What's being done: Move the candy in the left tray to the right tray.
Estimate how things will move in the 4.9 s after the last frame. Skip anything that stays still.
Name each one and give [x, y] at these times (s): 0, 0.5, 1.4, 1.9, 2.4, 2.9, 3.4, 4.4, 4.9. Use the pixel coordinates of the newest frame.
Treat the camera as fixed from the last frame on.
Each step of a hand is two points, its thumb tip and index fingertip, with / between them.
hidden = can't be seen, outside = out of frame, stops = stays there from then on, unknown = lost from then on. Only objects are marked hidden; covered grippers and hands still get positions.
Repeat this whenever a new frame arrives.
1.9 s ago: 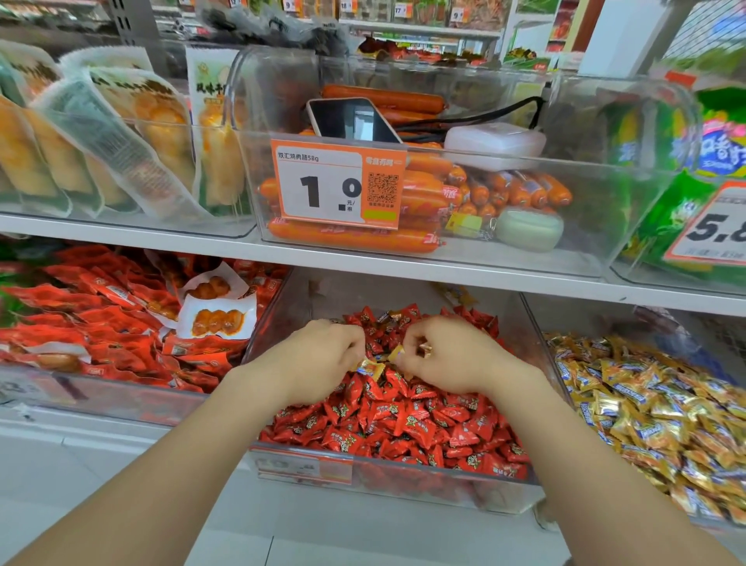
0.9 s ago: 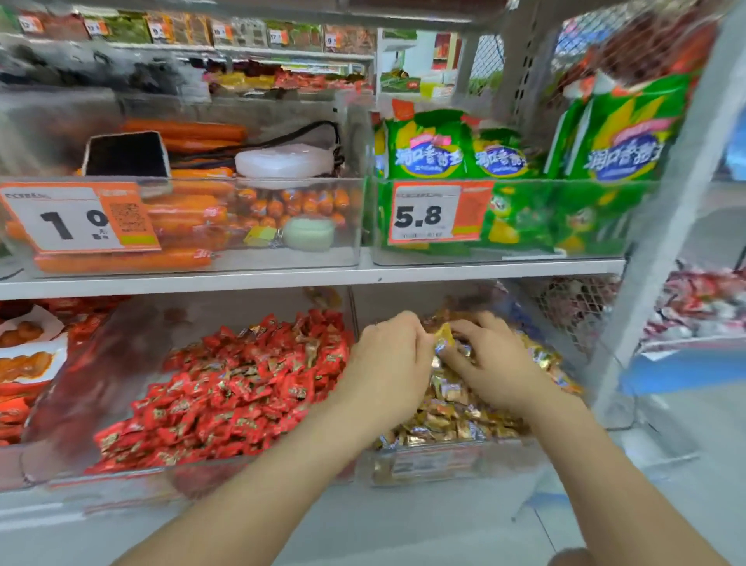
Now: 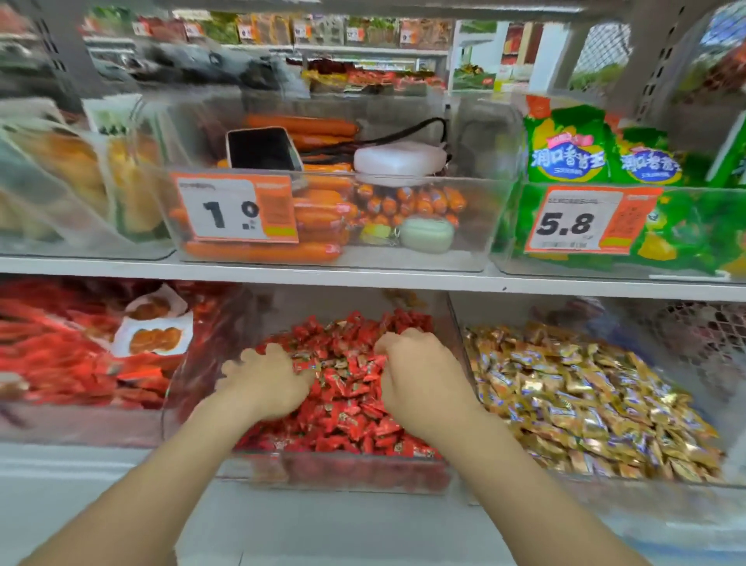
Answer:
gold-wrapped candies: hidden hidden hidden hidden [377, 351] [350, 383] hidden hidden hidden
pile of red-wrapped candies: [344, 391] [323, 393] [322, 393] [313, 383] [300, 399] stops
left hand: [311, 368]/[266, 361] [314, 336]/[324, 348] [314, 404]/[329, 377] [324, 399]/[327, 393] [322, 409]/[318, 403] [325, 398]/[315, 397] [297, 376]/[324, 389] [305, 329]/[283, 365] [290, 358]/[291, 370]
right hand: [390, 368]/[381, 353] [328, 382]/[349, 358] [380, 409]/[359, 371] [334, 432]/[330, 394] [365, 355]/[353, 354] [353, 385]/[331, 391] [370, 333]/[345, 340] [380, 337]/[380, 359] [359, 377]/[381, 380]

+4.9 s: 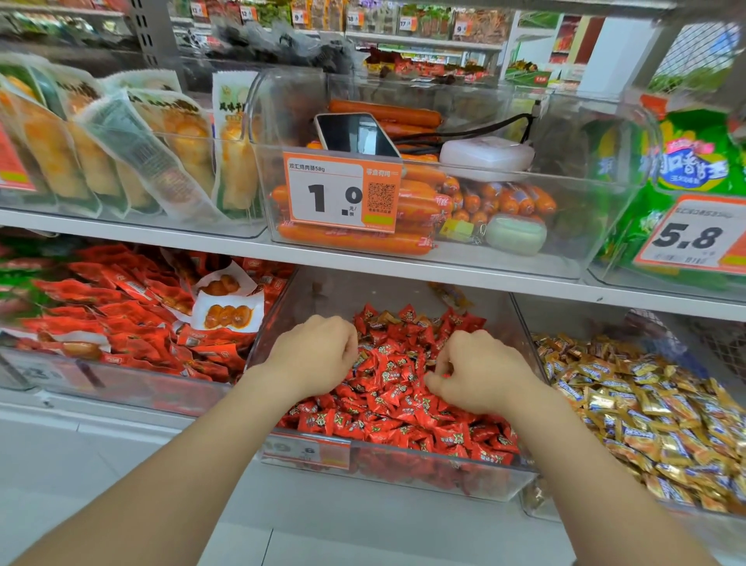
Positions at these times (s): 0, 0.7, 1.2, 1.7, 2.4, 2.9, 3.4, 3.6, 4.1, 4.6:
gold-wrapped candies: hidden hidden [339, 329] [347, 370] [351, 364] hidden hidden hidden hidden hidden
gold-wrapped candies: hidden [441, 337] hidden hidden [373, 347] [405, 346] [400, 359] [407, 334] [404, 348] [400, 333]
left hand: [352, 347]/[352, 360] [357, 377]/[357, 378] [357, 317]/[331, 350] [344, 381]/[352, 363] [349, 325]/[334, 342] [366, 334]/[349, 336] [357, 354]/[354, 345] [362, 338]/[360, 331] [364, 366]/[360, 369] [350, 318]/[344, 338]
right hand: [421, 374]/[441, 378] [417, 325]/[423, 351] [348, 352]/[366, 349] [403, 352]/[414, 349] [365, 362]/[370, 362] [399, 353]/[398, 356] [385, 379]/[399, 365] [386, 339]/[408, 350] [389, 356]/[386, 353] [382, 338]/[388, 350]

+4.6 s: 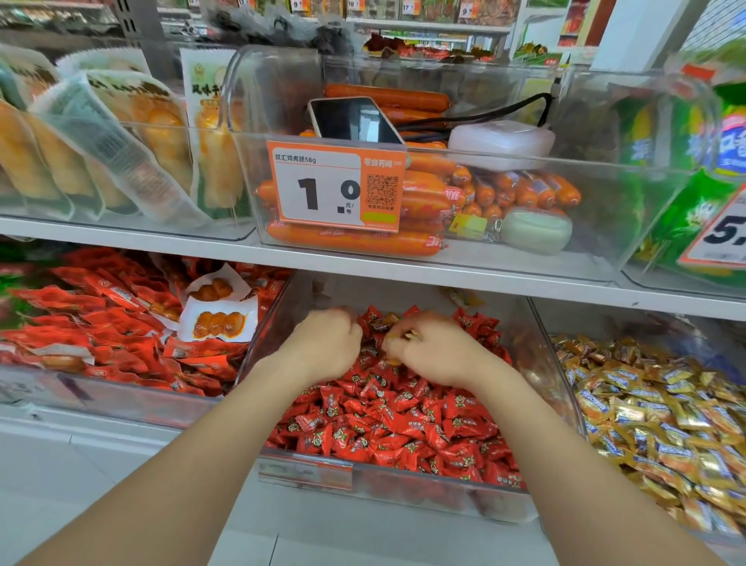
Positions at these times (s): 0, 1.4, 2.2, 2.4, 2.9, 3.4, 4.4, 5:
gold-wrapped candies: hidden hidden hidden hidden hidden hidden [392, 391] [367, 351]
pile of red-wrapped candies: [394, 411] [394, 411] [400, 405] [405, 400] [422, 427] [440, 445] stops
left hand: [352, 322]/[346, 343] [434, 340]/[417, 338] [405, 293]/[402, 322] [406, 285]/[407, 305] [371, 380]/[384, 378] [398, 385]/[428, 349] [398, 409]/[430, 389] [375, 357]/[401, 353]
right hand: [387, 344]/[393, 356] [546, 386]/[520, 369] [426, 370]/[414, 348] [439, 373]/[437, 356] [471, 417]/[433, 344] [442, 403]/[426, 365] [519, 402]/[469, 374] [492, 375]/[484, 377]

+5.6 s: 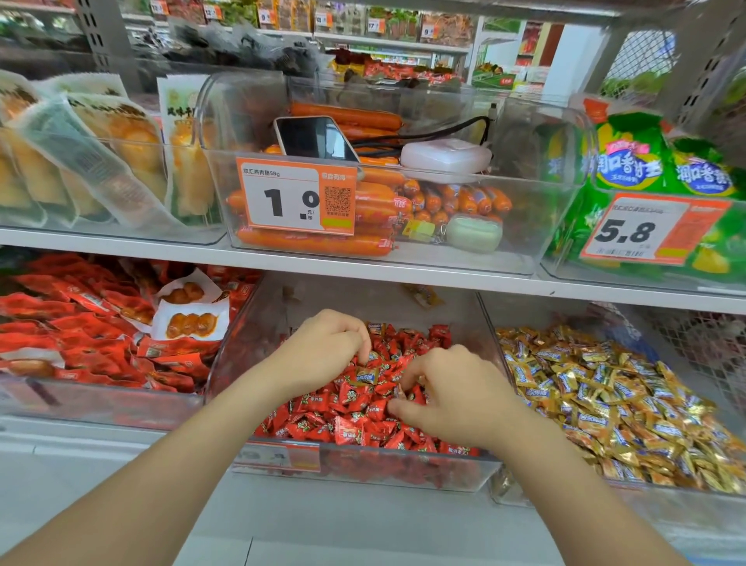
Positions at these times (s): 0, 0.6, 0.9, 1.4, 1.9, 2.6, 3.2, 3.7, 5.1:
gold-wrapped candies: hidden hidden hidden hidden [352, 340] [337, 335] [324, 332] hidden [473, 359]
gold-wrapped candies: hidden [439, 349] [431, 357] [419, 366] [441, 344] [406, 341] [379, 339] [355, 357] [624, 337]
left hand: [356, 343]/[364, 364] [372, 398]/[365, 388] [363, 392]/[359, 387] [366, 382]/[373, 367] [364, 344]/[350, 349] [314, 358]/[320, 365] [327, 329]/[315, 350] [327, 319]/[298, 349] [463, 343]/[472, 354]
right hand: [388, 395]/[404, 390] [408, 335]/[427, 354] [423, 336]/[425, 348] [407, 378]/[406, 362] [424, 339]/[416, 353] [365, 358]/[371, 351] [366, 350]/[359, 350] [344, 379]/[352, 374] [608, 343]/[616, 337]

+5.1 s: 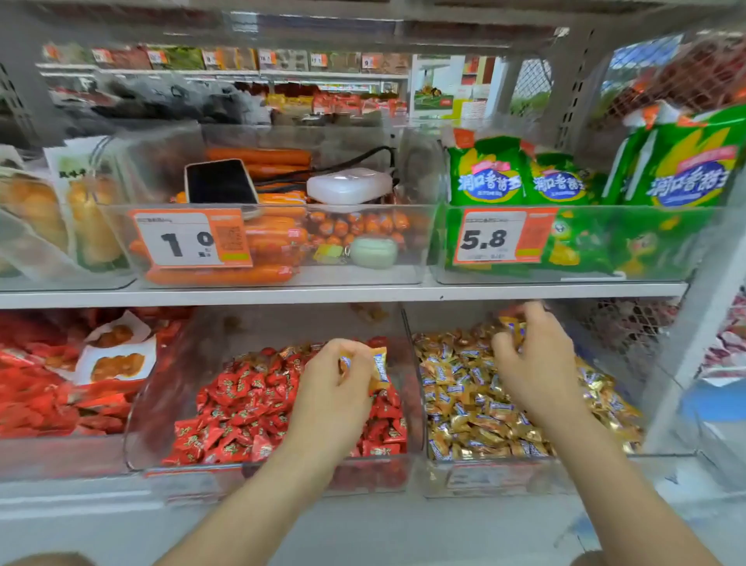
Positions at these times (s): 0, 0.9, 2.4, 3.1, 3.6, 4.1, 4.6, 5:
gold-wrapped candies: hidden hidden hidden hidden [263, 400] [263, 375] hidden hidden
gold-wrapped candies: hidden hidden hidden hidden hidden [330, 384] [324, 372] [320, 364]
pile of red-wrapped candies: [274, 403] [274, 403] [258, 413] [254, 407] stops
left hand: [364, 351]/[372, 361] [310, 360]/[293, 364] [268, 452]/[277, 393] [261, 433]/[273, 378] [272, 416]/[272, 395] [247, 367]/[231, 392] [256, 364]/[252, 363] [288, 397]/[282, 388]
right hand: [501, 336]/[506, 329] [386, 367]/[365, 363] [286, 466]/[282, 386] [322, 412]/[311, 393] [319, 441]/[302, 445] [337, 362]/[315, 377] [323, 354]/[307, 340] [312, 374]/[306, 362]

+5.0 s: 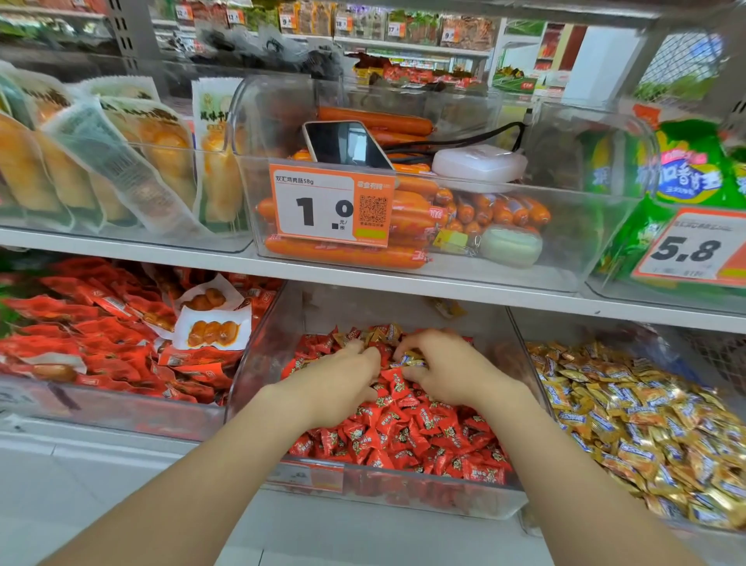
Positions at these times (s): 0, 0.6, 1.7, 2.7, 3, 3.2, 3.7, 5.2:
gold-wrapped candies: hidden hidden [337, 351] [363, 354] [371, 355] [374, 367] [361, 353] hidden
gold-wrapped candies: [411, 361] hidden [396, 373] [413, 396] [446, 362] [447, 348] [472, 351] hidden
left hand: [376, 391]/[369, 380] [364, 364]/[340, 363] [336, 360]/[332, 353] [380, 350]/[374, 349] [384, 369]/[375, 364] [385, 382]/[373, 380] [393, 358]/[362, 367] [357, 338]/[353, 332]
right hand: [403, 370]/[394, 355] [435, 344]/[432, 364] [408, 375]/[391, 364] [397, 424]/[413, 397] [419, 371]/[443, 378] [430, 351]/[433, 347] [443, 333]/[444, 369] [418, 350]/[409, 339]

